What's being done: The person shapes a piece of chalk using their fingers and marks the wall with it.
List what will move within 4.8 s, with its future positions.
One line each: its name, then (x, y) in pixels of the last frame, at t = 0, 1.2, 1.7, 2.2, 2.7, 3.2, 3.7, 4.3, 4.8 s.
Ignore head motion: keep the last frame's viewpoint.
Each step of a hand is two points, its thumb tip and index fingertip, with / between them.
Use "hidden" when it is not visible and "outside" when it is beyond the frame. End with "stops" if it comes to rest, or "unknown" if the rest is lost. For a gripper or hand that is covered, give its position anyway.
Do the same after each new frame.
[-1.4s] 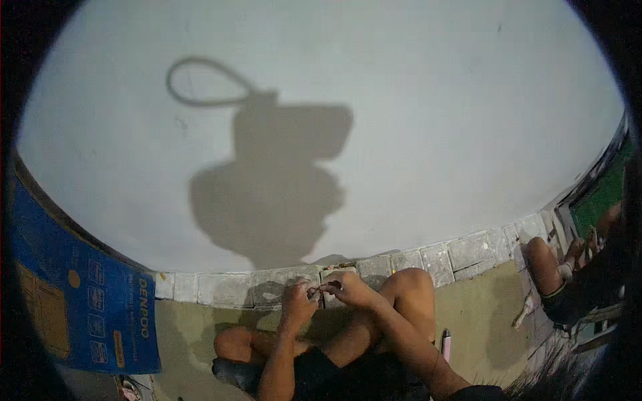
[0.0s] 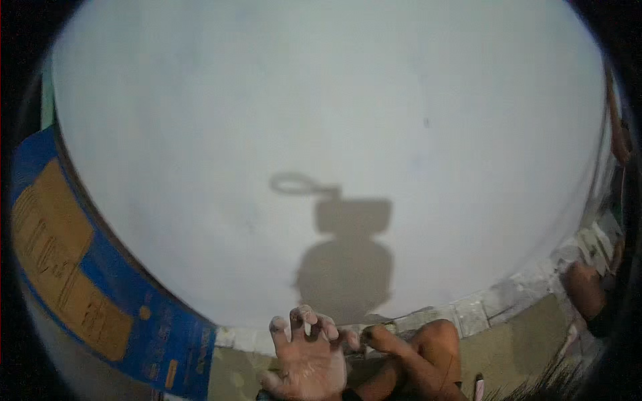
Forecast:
small flat chalky piece: (364, 340) (361, 340) (362, 343) (354, 333) (361, 333) (360, 332) (360, 333) (359, 337) (338, 262)
left hand: (274, 367)/(288, 323) outside/(270, 395) outside/(269, 393) (345, 330)/(337, 329) (351, 336)/(345, 337) (348, 337)/(343, 339) (350, 337)/(345, 340) (350, 335)/(347, 338) (334, 288)/(329, 280)
right hand: (364, 340)/(364, 337) (362, 342)/(366, 338) (365, 341)/(366, 339) (361, 335)/(361, 334) (357, 336)/(356, 332) (356, 341)/(356, 325) (354, 345)/(354, 325) (355, 348)/(355, 328) (351, 280)/(343, 263)

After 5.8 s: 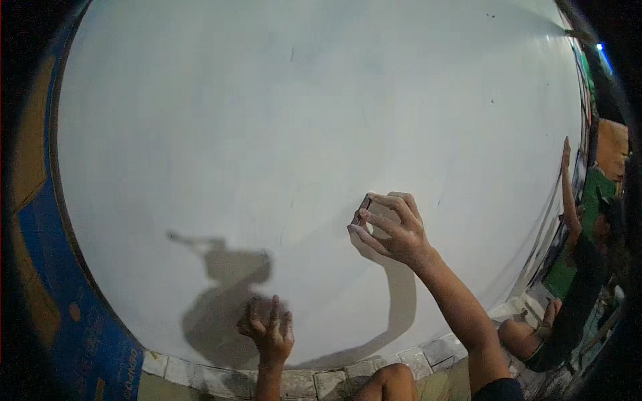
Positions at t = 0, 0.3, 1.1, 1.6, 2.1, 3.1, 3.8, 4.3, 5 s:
small flat chalky piece: (362, 214) (346, 255) (362, 256) (377, 226) (375, 239) (319, 291) (348, 319) (336, 354) (332, 357)
left hand: (286, 320)/(276, 301) (286, 334)/(274, 318) (281, 342)/(274, 328) (278, 344)/(272, 330) (279, 342)/(272, 327) (284, 342)/(276, 328) (282, 340)/(276, 325) (324, 363)/(318, 346) (326, 366)/(327, 353)
right hand: (360, 231)/(365, 219) (352, 259)/(354, 253) (366, 260)/(365, 253) (378, 247)/(380, 232) (379, 259)/(377, 249) (327, 292)/(317, 289) (341, 337)/(345, 324) (357, 346)/(341, 344) (339, 355)/(331, 357)

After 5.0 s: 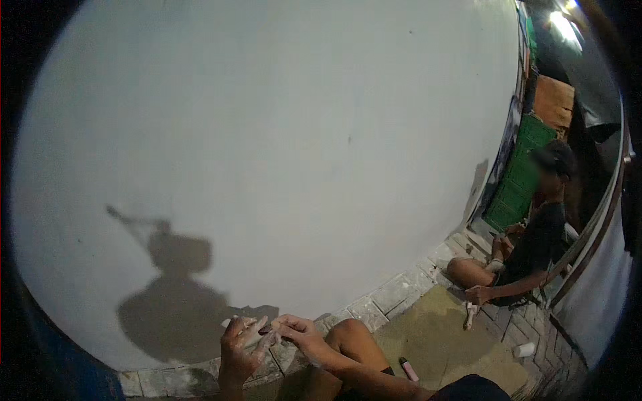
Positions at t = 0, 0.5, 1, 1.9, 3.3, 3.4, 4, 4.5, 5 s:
small flat chalky piece: (271, 328) (270, 336) (273, 341) (275, 345) (275, 347) (276, 346) (278, 342) stops
left hand: (267, 339)/(263, 325) (276, 342)/(266, 337) (275, 348)/(268, 343) (270, 349)/(260, 350) (262, 356)/(259, 351) (263, 356)/(259, 350) (272, 350)/(269, 338) (268, 346)/(265, 339) (275, 343)/(265, 332)
right hand: (277, 324)/(271, 328) (279, 335)/(281, 335) (283, 346)/(287, 344) (282, 345)/(284, 344) (276, 348)/(277, 344) (275, 348)/(276, 344) (276, 347)/(279, 343) (280, 339)/(283, 337) (286, 343)/(283, 335)

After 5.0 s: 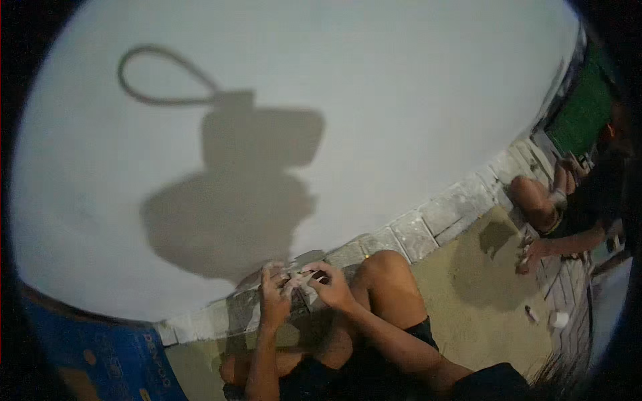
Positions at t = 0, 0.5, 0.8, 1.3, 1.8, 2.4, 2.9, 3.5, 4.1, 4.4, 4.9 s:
small flat chalky piece: (300, 280) (301, 285) (302, 284) (302, 283) (302, 282) (297, 285) (292, 289) (292, 293) (294, 279) (299, 274) (302, 273)
left hand: (293, 281)/(282, 267) (294, 287)/(285, 266) (296, 288)/(289, 269) (300, 289)/(297, 283) (292, 283)/(292, 284) (286, 286)/(283, 282) (283, 287)/(281, 285) (286, 292)/(285, 291) (284, 279)/(290, 276) (292, 284)/(297, 277) (302, 281)/(301, 271)
right hand: (307, 280)/(305, 269) (300, 297)/(299, 271) (299, 298)/(297, 272) (301, 292)/(301, 269) (296, 294)/(300, 269) (293, 298)/(297, 274) (298, 298)/(296, 283) (301, 300)/(294, 295) (307, 282)/(298, 277) (309, 279)/(303, 274) (312, 277)/(306, 271)

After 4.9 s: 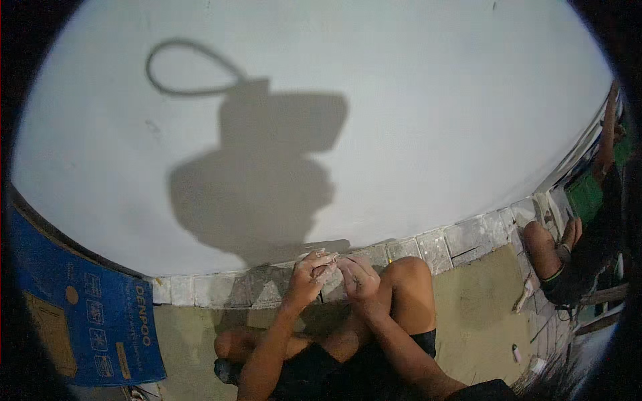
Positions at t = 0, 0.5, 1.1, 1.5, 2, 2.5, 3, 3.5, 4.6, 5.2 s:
left hand: (333, 268)/(333, 258) (340, 268)/(338, 254) (333, 265)/(333, 257) (333, 265)/(331, 255) (335, 261)/(329, 259) (329, 264)/(324, 261) (325, 268)/(324, 266) (323, 272)/(325, 272) (325, 272)/(319, 266) (327, 275)/(321, 268)
right hand: (344, 266)/(341, 259) (351, 264)/(348, 258) (345, 265)/(342, 255) (345, 265)/(342, 255) (342, 268)/(347, 252) (329, 278)/(334, 253) (325, 282)/(335, 259) (324, 284)/(335, 262) (326, 283)/(334, 257) (340, 267)/(341, 256)

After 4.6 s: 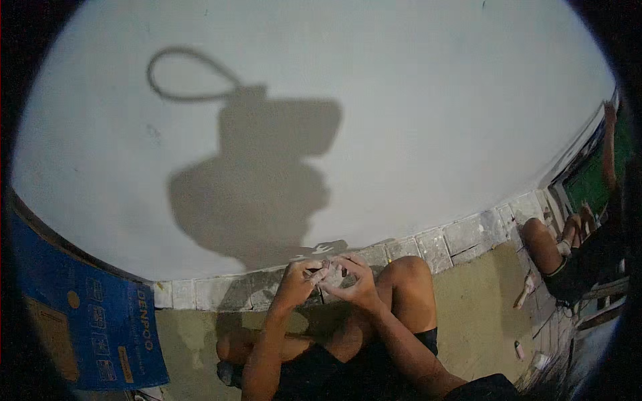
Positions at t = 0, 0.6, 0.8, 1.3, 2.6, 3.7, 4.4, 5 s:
left hand: (325, 273)/(319, 267) (327, 276)/(321, 269) (326, 276)/(321, 269) (324, 278)/(319, 269) (336, 281)/(336, 278) (329, 276)/(326, 269) (330, 273)/(331, 267) (324, 272)/(316, 267)
right hand: (326, 284)/(334, 257) (340, 268)/(341, 256) (342, 265)/(342, 256) (332, 273)/(333, 263) (343, 266)/(340, 265) (342, 265)/(340, 266) (342, 264)/(338, 263) (335, 273)/(335, 265)

